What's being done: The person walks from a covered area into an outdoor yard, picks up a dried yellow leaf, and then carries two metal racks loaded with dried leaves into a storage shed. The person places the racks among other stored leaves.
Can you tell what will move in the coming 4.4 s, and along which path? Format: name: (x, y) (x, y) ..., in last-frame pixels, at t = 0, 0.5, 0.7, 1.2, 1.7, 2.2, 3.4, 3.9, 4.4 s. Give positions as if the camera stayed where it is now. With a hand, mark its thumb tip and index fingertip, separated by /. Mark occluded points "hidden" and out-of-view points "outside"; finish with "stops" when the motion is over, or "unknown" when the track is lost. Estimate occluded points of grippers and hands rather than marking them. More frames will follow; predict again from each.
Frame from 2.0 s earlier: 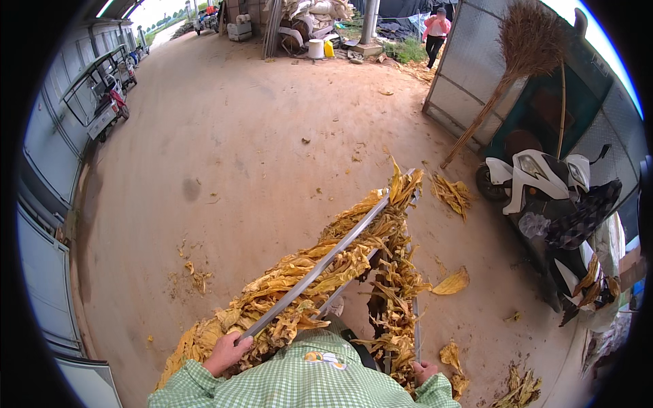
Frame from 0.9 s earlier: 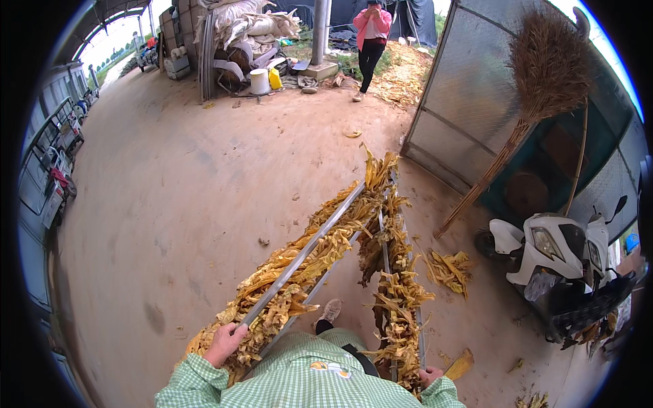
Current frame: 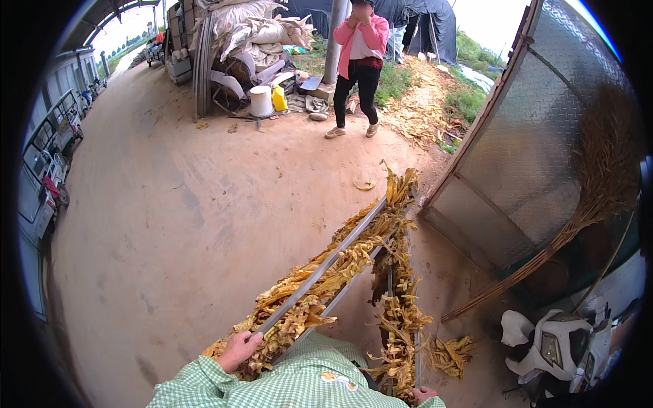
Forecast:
metal rack of dried leaves: (311, 280) (324, 218) (331, 191) (348, 147) (360, 114) (368, 97) (399, 75) (407, 70) (414, 68)
metal rack of dried leaves: (402, 321) (399, 271) (396, 239) (413, 188) (417, 162) (420, 131) (434, 99) (437, 90) (436, 85)
left hand: (261, 336)/(258, 344) (277, 262)/(270, 274) (301, 220)/(296, 233) (330, 162)/(325, 173) (345, 120)/(342, 128) (352, 96)/(351, 102) (389, 70)/(388, 72) (398, 65)/(397, 65) (408, 65)/(407, 66)
right hand: (414, 392)/(415, 393) (412, 331)/(410, 333) (422, 297)/(417, 303) (426, 225)/(429, 231) (432, 190)/(437, 192) (430, 145)/(433, 147) (439, 102)/(439, 104) (441, 90)/(442, 93) (441, 86)/(441, 88)

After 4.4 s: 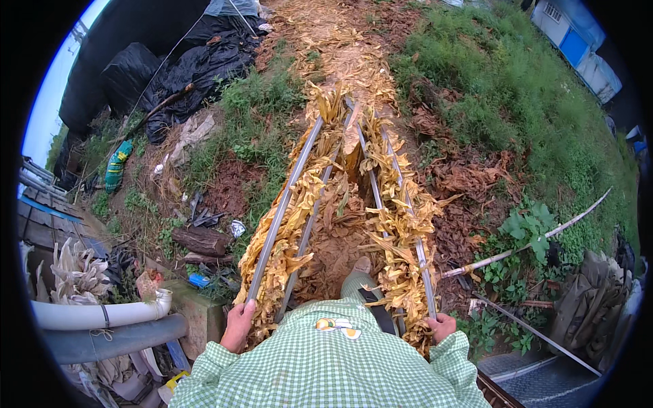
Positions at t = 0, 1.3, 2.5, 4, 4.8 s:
metal rack of dried leaves: (282, 235) (304, 19) outside outside outside
metal rack of dried leaves: (400, 240) (365, 25) outside outside outside
left hand: (253, 302)/(254, 315) (294, 27)/(295, 30) outside outside outside
right hand: (428, 320)/(429, 321) (388, 34)/(391, 38) outside outside outside

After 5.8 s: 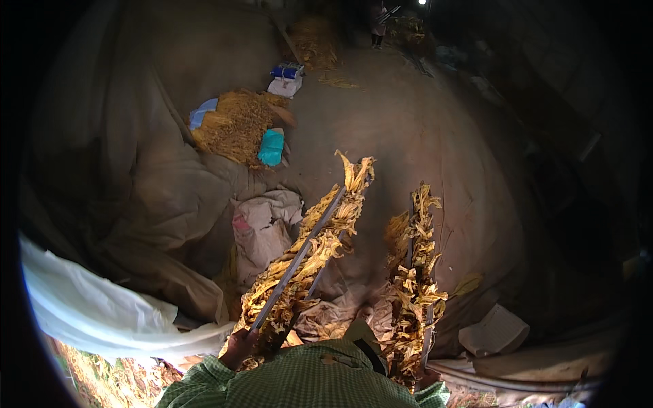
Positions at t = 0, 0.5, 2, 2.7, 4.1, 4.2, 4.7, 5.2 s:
metal rack of dried leaves: (291, 275) (304, 209) (409, 100) (438, 77) (447, 57) (447, 57) (440, 55) (433, 50)
metal rack of dried leaves: (413, 296) (424, 236) (453, 126) (472, 101) (470, 72) (470, 71) (461, 72) (450, 67)
left hand: (252, 334)/(251, 342) (278, 251)/(275, 263) (397, 105)/(395, 112) (433, 81)/(432, 86) (446, 57)/(447, 60) (447, 57)/(447, 60) (443, 56)/(443, 59) (440, 51)/(440, 54)
right hand: (412, 376)/(414, 385) (434, 309)/(435, 316) (470, 153)/(473, 157) (487, 117)/(490, 120) (487, 79)/(489, 82) (487, 77)/(488, 80) (479, 78)/(481, 81) (468, 72)/(470, 75)

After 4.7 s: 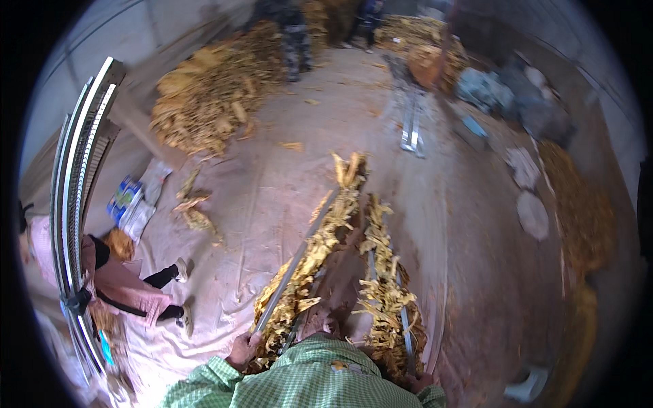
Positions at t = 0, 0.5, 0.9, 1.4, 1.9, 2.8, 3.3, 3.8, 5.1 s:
metal rack of dried leaves: (299, 273) (307, 217) (310, 180) (290, 132) (293, 102) (295, 71) (302, 61) (304, 62) (308, 60)
metal rack of dried leaves: (387, 301) (390, 234) (383, 191) (352, 142) (346, 115) (346, 79) (348, 62) (347, 58) outside
left hand: (259, 337)/(259, 347) (294, 269)/(293, 281) (297, 225)/(292, 239) (283, 163)/(283, 174) (289, 119)/(289, 128) (289, 78)/(288, 82) (298, 66)/(297, 69) (303, 63)/(304, 66) (309, 61)/(309, 65)
right hand: (404, 379)/(407, 381) (423, 293)/(425, 298) (421, 245)/(425, 244) (394, 173)/(401, 179) (378, 135)/(382, 140) (372, 84)/(374, 86) (369, 64)/(371, 66) (370, 61)/(372, 62) (336, 48)/(333, 46)

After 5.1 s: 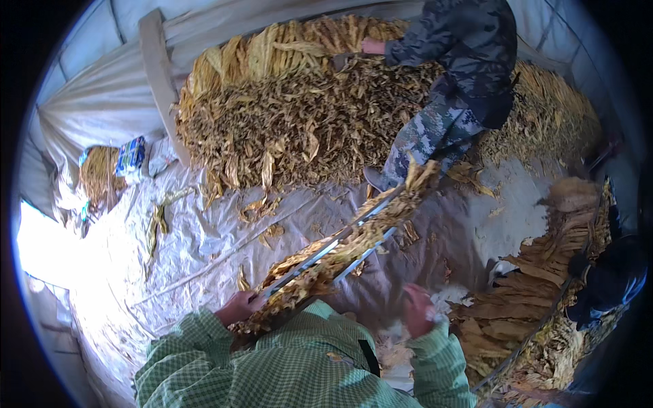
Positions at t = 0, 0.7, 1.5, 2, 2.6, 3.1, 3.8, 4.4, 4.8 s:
metal rack of dried leaves: (311, 270) (350, 282) (464, 298) (520, 270) (555, 262) (564, 239) (576, 214) (579, 201) (581, 188)
left hand: (263, 302)/(257, 307) (279, 308)/(272, 308) (404, 307)/(390, 309) (483, 284)/(473, 284) (540, 269)/(531, 270) (552, 243)/(543, 245) (572, 218)/(566, 220) (577, 204)/(571, 206) (575, 189)/(572, 191)
right hand: (416, 304)/(417, 292) (338, 327)/(337, 311) (478, 373)/(481, 367) (538, 314)/(540, 306) (575, 287)/(576, 281) (584, 256)/(583, 251) (590, 225)/(589, 220) (587, 203)/(587, 197) (588, 191)/(588, 184)

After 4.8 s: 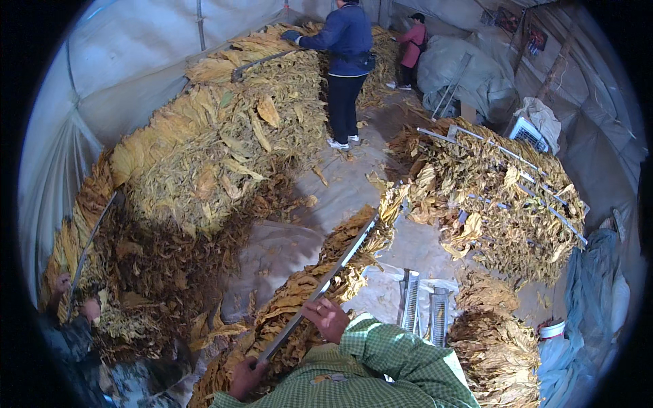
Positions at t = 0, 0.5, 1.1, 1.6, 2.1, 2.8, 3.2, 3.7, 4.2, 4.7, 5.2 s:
metal rack of dried leaves: (311, 296) (333, 237) (361, 161) (369, 120) (381, 107) (386, 101) (394, 107) (398, 112) (390, 105) (385, 102) (384, 100)
left hand: (265, 364)/(262, 371) (289, 286)/(286, 297) (324, 183)/(320, 193) (342, 131)/(337, 139) (357, 111)/(354, 118) (364, 106)/(358, 112) (375, 112)/(368, 117) (376, 118)/(370, 122) (368, 109)/(362, 115) (362, 104)/(356, 110) (361, 103)/(356, 108)
right hand: (315, 319)/(304, 308) (403, 269)/(398, 263) (423, 215)/(419, 213) (419, 164)/(417, 166) (423, 139)/(419, 142) (420, 147)/(416, 149) (418, 150)/(414, 152) (420, 149)/(415, 150) (418, 162)/(413, 162) (418, 163)/(415, 163) (422, 159)/(418, 162)

